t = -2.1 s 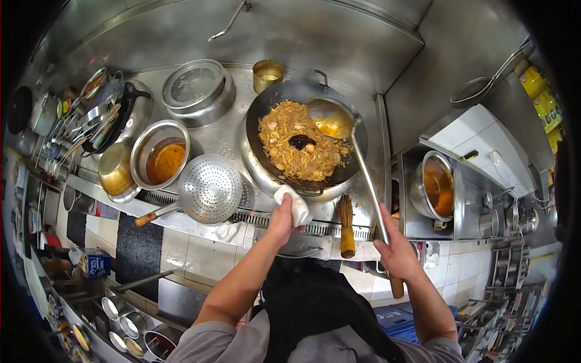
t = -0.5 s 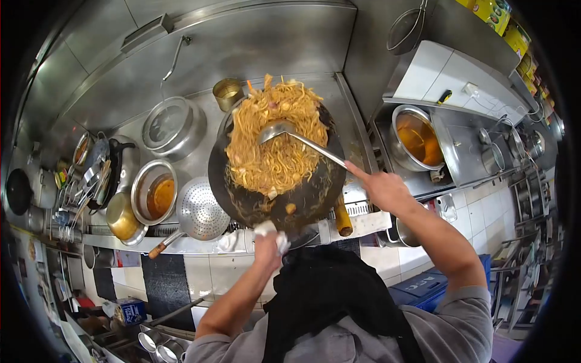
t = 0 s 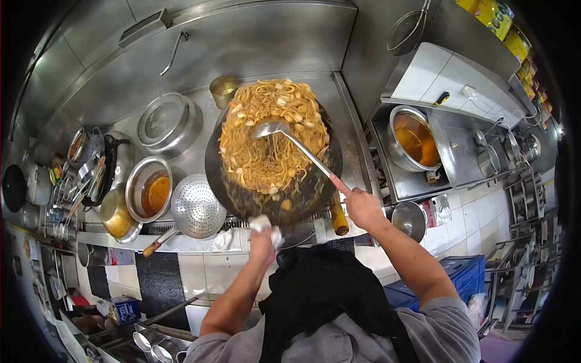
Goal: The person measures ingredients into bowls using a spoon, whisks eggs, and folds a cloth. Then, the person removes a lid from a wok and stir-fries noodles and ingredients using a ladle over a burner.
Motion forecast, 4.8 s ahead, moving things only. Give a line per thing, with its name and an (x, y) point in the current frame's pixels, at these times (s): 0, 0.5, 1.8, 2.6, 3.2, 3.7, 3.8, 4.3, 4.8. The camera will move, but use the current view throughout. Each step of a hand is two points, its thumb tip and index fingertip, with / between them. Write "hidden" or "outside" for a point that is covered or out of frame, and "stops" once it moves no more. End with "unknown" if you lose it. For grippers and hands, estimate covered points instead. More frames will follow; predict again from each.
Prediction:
black wok: (273, 159) (259, 128) (259, 127) (265, 129) (265, 127) (256, 142) (257, 143) (262, 142) (262, 131)
long steel ladle with wooden handle: (310, 156) (324, 129) (299, 150) (314, 112) (320, 115) (329, 135) (337, 155) (318, 166) (330, 131)
white cloth: (267, 229) (268, 180) (265, 181) (265, 181) (266, 180) (266, 203) (266, 205) (261, 197) (253, 213)
stir-fried noodles: (273, 136) (264, 136) (262, 129) (267, 133) (268, 131) (256, 153) (256, 158) (265, 129) (255, 134)
left hand: (272, 224)/(269, 217) (271, 174)/(272, 175) (270, 173)/(267, 172) (268, 173)/(268, 174) (269, 175)/(269, 174) (268, 195)/(270, 193) (268, 194)/(271, 192) (264, 192)/(266, 194) (245, 202)/(258, 205)
right hand: (353, 201)/(337, 175) (351, 171)/(343, 143) (295, 188)/(302, 167) (331, 185)/(334, 141) (332, 143)/(328, 116) (401, 172)/(367, 140) (406, 193)/(374, 158) (371, 216)/(349, 185) (359, 167)/(347, 140)

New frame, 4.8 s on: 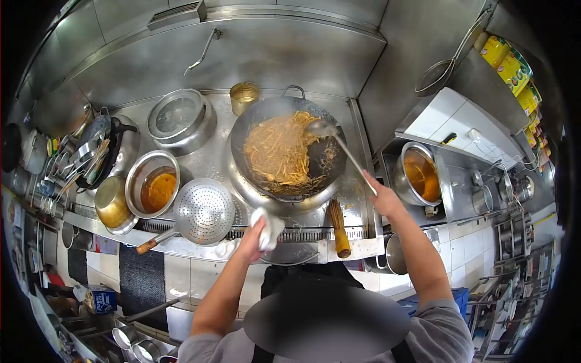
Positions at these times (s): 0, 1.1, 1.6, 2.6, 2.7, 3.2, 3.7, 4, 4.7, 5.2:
black wok: (289, 148) (290, 149) (297, 161) (295, 155) (293, 148) (291, 145) (291, 145) (290, 148) (299, 168) (298, 150)
long steel ladle with wooden handle: (351, 159) (320, 176) (327, 201) (355, 214) (352, 198) (312, 171) (325, 141) (311, 175) (335, 188) (357, 195)
white cloth: (268, 228) (281, 198) (281, 215) (282, 202) (283, 199) (284, 210) (282, 210) (283, 199) (278, 237) (279, 198)
stir-fried noodles: (279, 150) (288, 153) (299, 159) (293, 159) (291, 152) (285, 143) (282, 149) (291, 150) (307, 141) (301, 151)
left hand: (262, 216)/(273, 220) (286, 188)/(288, 194) (284, 212)/(285, 211) (287, 194)/(286, 195) (283, 191)/(283, 193) (281, 199)/(291, 206) (276, 197)/(288, 208) (291, 191)/(290, 194) (284, 234)/(281, 226) (279, 189)/(281, 191)
right hand: (373, 197)/(367, 170) (381, 199)/(351, 187) (366, 246)/(351, 219) (393, 260)/(381, 231) (388, 242)/(374, 215) (303, 193)/(315, 173) (327, 163)/(329, 139) (365, 205)/(337, 189) (365, 232)/(350, 206) (390, 238)/(373, 213)

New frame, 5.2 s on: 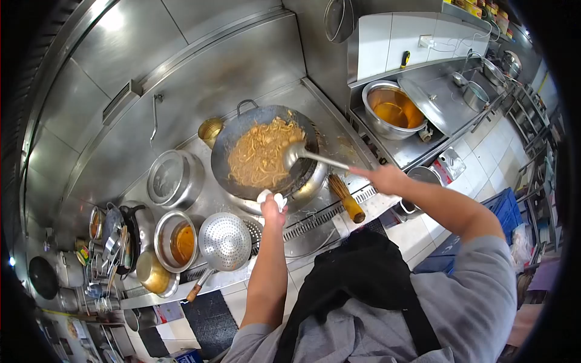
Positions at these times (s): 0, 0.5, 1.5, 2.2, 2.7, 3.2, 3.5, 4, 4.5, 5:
black wok: (265, 152) (266, 153) (266, 153) (266, 153) (262, 152) (265, 172) (259, 164) (258, 156) stops
long steel ladle with wooden handle: (329, 162) (295, 164) (286, 124) (321, 139) (316, 155) (299, 169) (317, 186) (320, 168) (306, 124) (291, 121)
white cloth: (272, 200) (275, 262) (266, 267) (271, 220) (272, 201) (279, 243) (271, 215) (269, 202) (273, 197) (274, 198)
stir-fried noodles: (263, 152) (262, 155) (262, 160) (270, 158) (265, 156) (258, 154) (259, 165) (255, 154) stops
left hand: (268, 192)/(271, 193) (266, 252)/(280, 250) (252, 264)/(267, 258) (257, 210)/(273, 208) (266, 190)/(273, 193) (278, 236)/(277, 232) (269, 207)/(272, 205) (270, 199)/(272, 198) (274, 193)/(274, 194) (274, 192)/(277, 193)
right hand: (383, 183)/(353, 169) (306, 186)/(303, 160) (299, 148)/(289, 126) (364, 162)/(339, 145) (370, 186)/(344, 166) (361, 191)/(331, 177) (384, 209)/(352, 189) (378, 197)/(351, 178) (333, 149)/(317, 125) (305, 148)/(300, 118)

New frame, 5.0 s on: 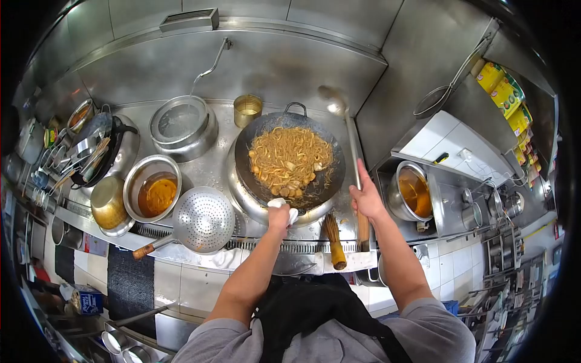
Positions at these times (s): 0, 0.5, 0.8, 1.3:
black wok: (290, 162) (288, 162) (289, 162) (292, 174)
long steel ladle with wooden handle: (355, 159) (319, 195) (316, 188) (343, 191)
white cloth: (284, 210) (282, 209) (282, 209) (286, 227)
stir-fried noodles: (289, 161) (278, 165) (277, 167) (289, 178)
left hand: (288, 205)/(289, 207) (286, 204)/(287, 205) (286, 204)/(287, 206) (290, 217)/(291, 214)
right hand: (353, 189)/(362, 161) (330, 216)/(325, 198) (330, 225)/(330, 195) (371, 210)/(368, 194)

